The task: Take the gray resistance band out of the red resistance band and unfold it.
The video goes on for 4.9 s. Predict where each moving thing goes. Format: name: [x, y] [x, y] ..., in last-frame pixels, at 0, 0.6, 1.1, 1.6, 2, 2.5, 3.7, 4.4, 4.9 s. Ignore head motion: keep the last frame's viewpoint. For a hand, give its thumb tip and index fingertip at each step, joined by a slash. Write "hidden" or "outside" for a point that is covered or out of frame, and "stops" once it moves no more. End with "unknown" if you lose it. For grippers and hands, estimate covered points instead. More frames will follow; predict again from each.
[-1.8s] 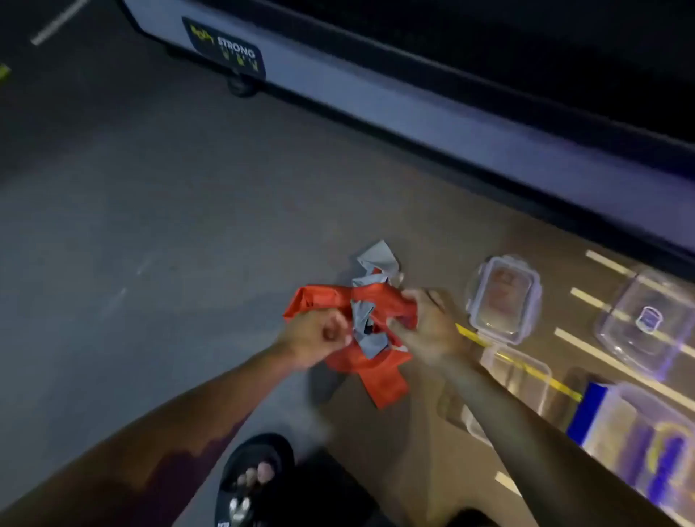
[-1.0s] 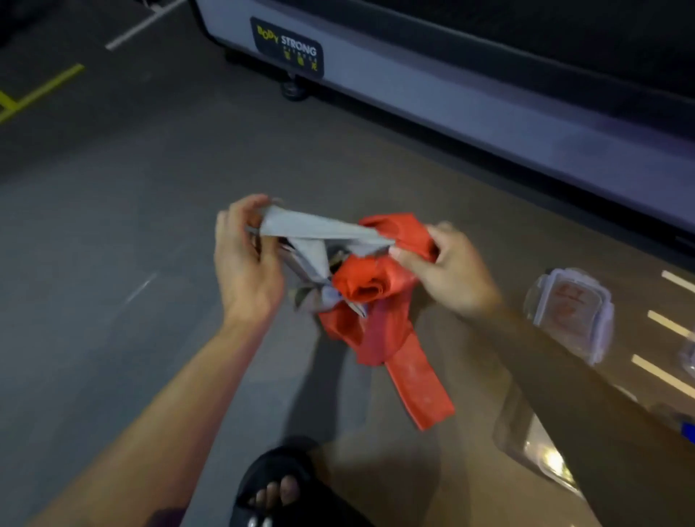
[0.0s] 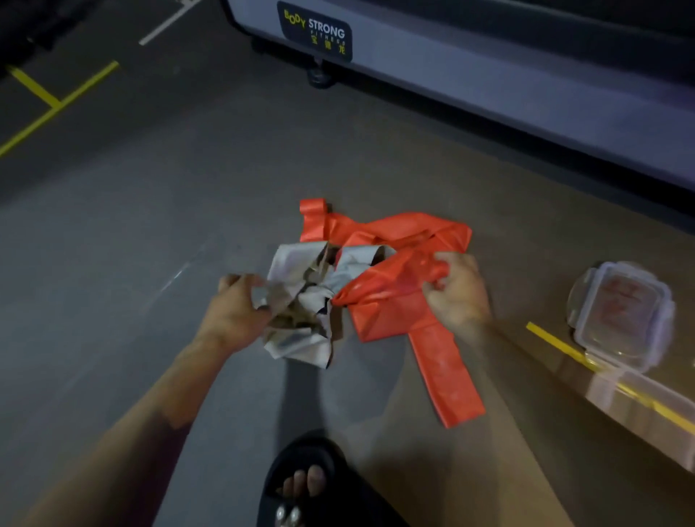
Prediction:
gray resistance band: [304, 299] [322, 327] [309, 285] [319, 281] [322, 329] [325, 339] [321, 169] [325, 222] [346, 293]
red resistance band: [400, 288] [391, 294] [400, 301] [402, 295] [391, 291] [415, 283] [381, 312] stops
left hand: [263, 309]/[260, 284] [329, 309]/[314, 302] [289, 242]/[283, 257] [291, 269]/[285, 277] [331, 321]/[318, 298] [326, 286]/[322, 295] [290, 150]/[314, 176] [253, 230]/[259, 240] [309, 212]/[324, 241]
right hand: [426, 287]/[433, 257] [378, 298]/[386, 278] [416, 264]/[405, 224] [439, 246]/[436, 240] [404, 290]/[408, 263] [365, 328]/[373, 290] [350, 233]/[362, 241] [395, 181]/[396, 198] [354, 306]/[341, 302]

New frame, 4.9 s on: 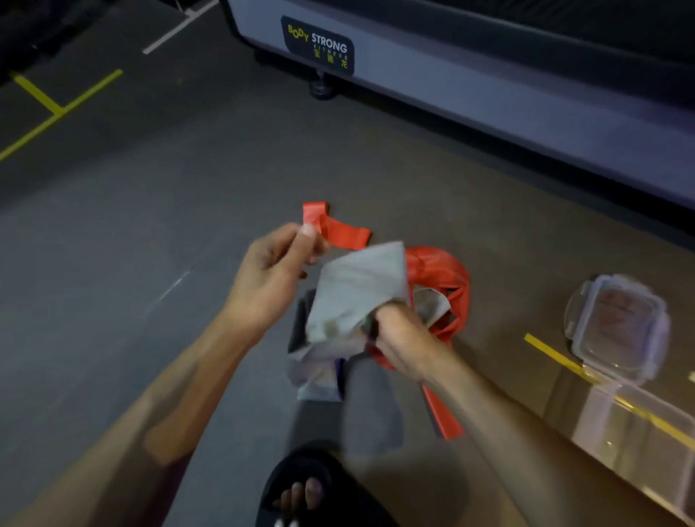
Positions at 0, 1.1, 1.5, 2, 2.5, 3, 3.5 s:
gray resistance band: [347, 304] [352, 325] [371, 323] [391, 330] [352, 398] [366, 384] [344, 378]
red resistance band: [434, 277] [412, 282] [333, 218] [314, 253] [320, 259] [327, 268] [323, 268]
left hand: [313, 225]/[327, 254] [348, 209]/[346, 210] [184, 138]/[204, 160] [277, 281]/[264, 272] [366, 297]/[380, 243] [370, 314]/[375, 278] [380, 314]/[384, 274]
right hand: [355, 317]/[342, 314] [401, 411]/[371, 390] [441, 389]/[437, 373] [420, 352]/[433, 284] [361, 422]/[353, 405] [380, 404]/[371, 360] [366, 421]/[360, 390]

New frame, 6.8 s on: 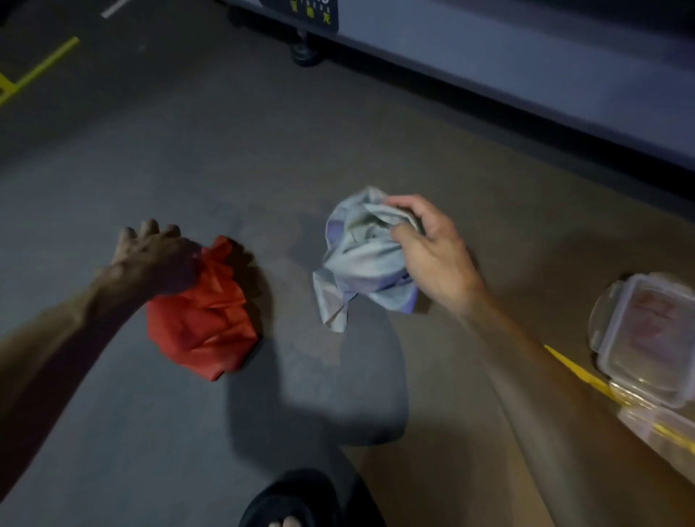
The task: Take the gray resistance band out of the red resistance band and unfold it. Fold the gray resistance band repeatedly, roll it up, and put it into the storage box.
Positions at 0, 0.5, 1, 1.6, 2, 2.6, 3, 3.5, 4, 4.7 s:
right hand: [397, 230]/[379, 207] [415, 178]/[398, 153] unknown

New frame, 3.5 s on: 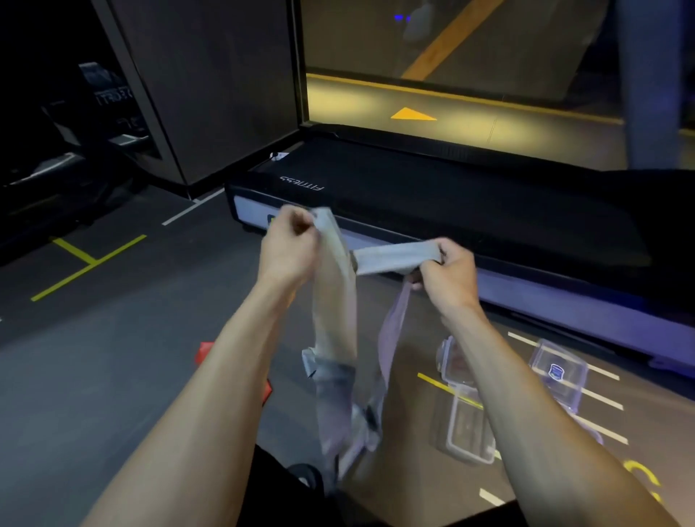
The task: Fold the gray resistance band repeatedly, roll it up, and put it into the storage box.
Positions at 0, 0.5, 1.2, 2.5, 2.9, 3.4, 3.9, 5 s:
gray resistance band: [337, 315] [347, 353] [345, 358] [391, 311] [360, 371] [390, 378] [399, 367] [452, 370]
left hand: [312, 234]/[318, 227] [384, 271]/[391, 263] [342, 323]/[347, 276] [364, 209]/[362, 225] [360, 296]/[372, 259] [409, 300]/[424, 294] [417, 279]/[406, 284] [470, 305]/[454, 307]
right hand: [430, 273]/[413, 256] [394, 289]/[400, 275] [402, 289]/[408, 294] [412, 362]/[422, 358] [408, 303]/[411, 313] [413, 282]/[408, 300] [438, 320]/[434, 270] [462, 283]/[461, 286]

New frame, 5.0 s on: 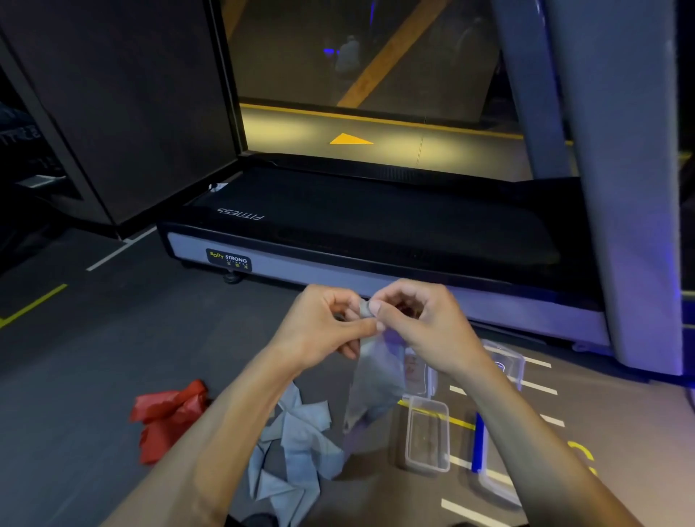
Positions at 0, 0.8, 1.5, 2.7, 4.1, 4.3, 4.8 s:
gray resistance band: [371, 391] [361, 362] [331, 360] [366, 365] [374, 365] stops
left hand: [383, 325]/[369, 328] [335, 282]/[343, 293] [334, 271]/[326, 281] [371, 275]/[384, 287] [373, 282]/[387, 287] [374, 279]/[389, 288] [370, 274]/[382, 299]
right hand: [373, 305]/[372, 308] [384, 296]/[383, 300] [357, 320]/[367, 330] [380, 268]/[383, 274] [382, 274]/[387, 275] stops

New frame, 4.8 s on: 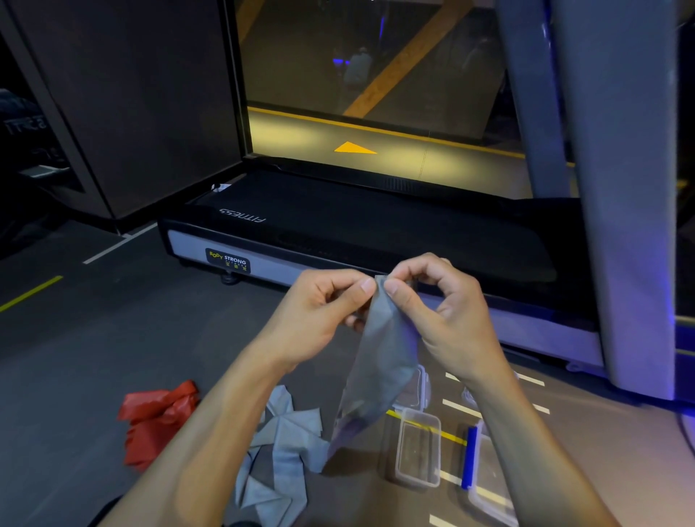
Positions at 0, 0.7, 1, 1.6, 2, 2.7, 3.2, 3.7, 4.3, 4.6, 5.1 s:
gray resistance band: [371, 375] [364, 375] [365, 364] [365, 356] [368, 362] [376, 350] [377, 352] [393, 349] [398, 345] [401, 355] [395, 355]
left hand: [374, 283]/[385, 309] [370, 287]/[375, 302] [359, 280]/[358, 298] [364, 272]/[374, 287] [373, 280]/[382, 290] [362, 333]/[376, 327] [369, 324]/[367, 318] [399, 362]/[402, 314] [406, 367]/[401, 303] [390, 356]/[401, 348] [395, 368]/[397, 349]
right hand: [387, 284]/[390, 287] [386, 299]/[397, 299] [399, 297]/[418, 304] [409, 281]/[406, 267] [390, 286]/[393, 281] [405, 268]/[408, 269] [425, 263]/[430, 263] [428, 258]/[431, 260] [420, 255]/[424, 256] [428, 248]/[430, 250] [427, 251]/[427, 254]

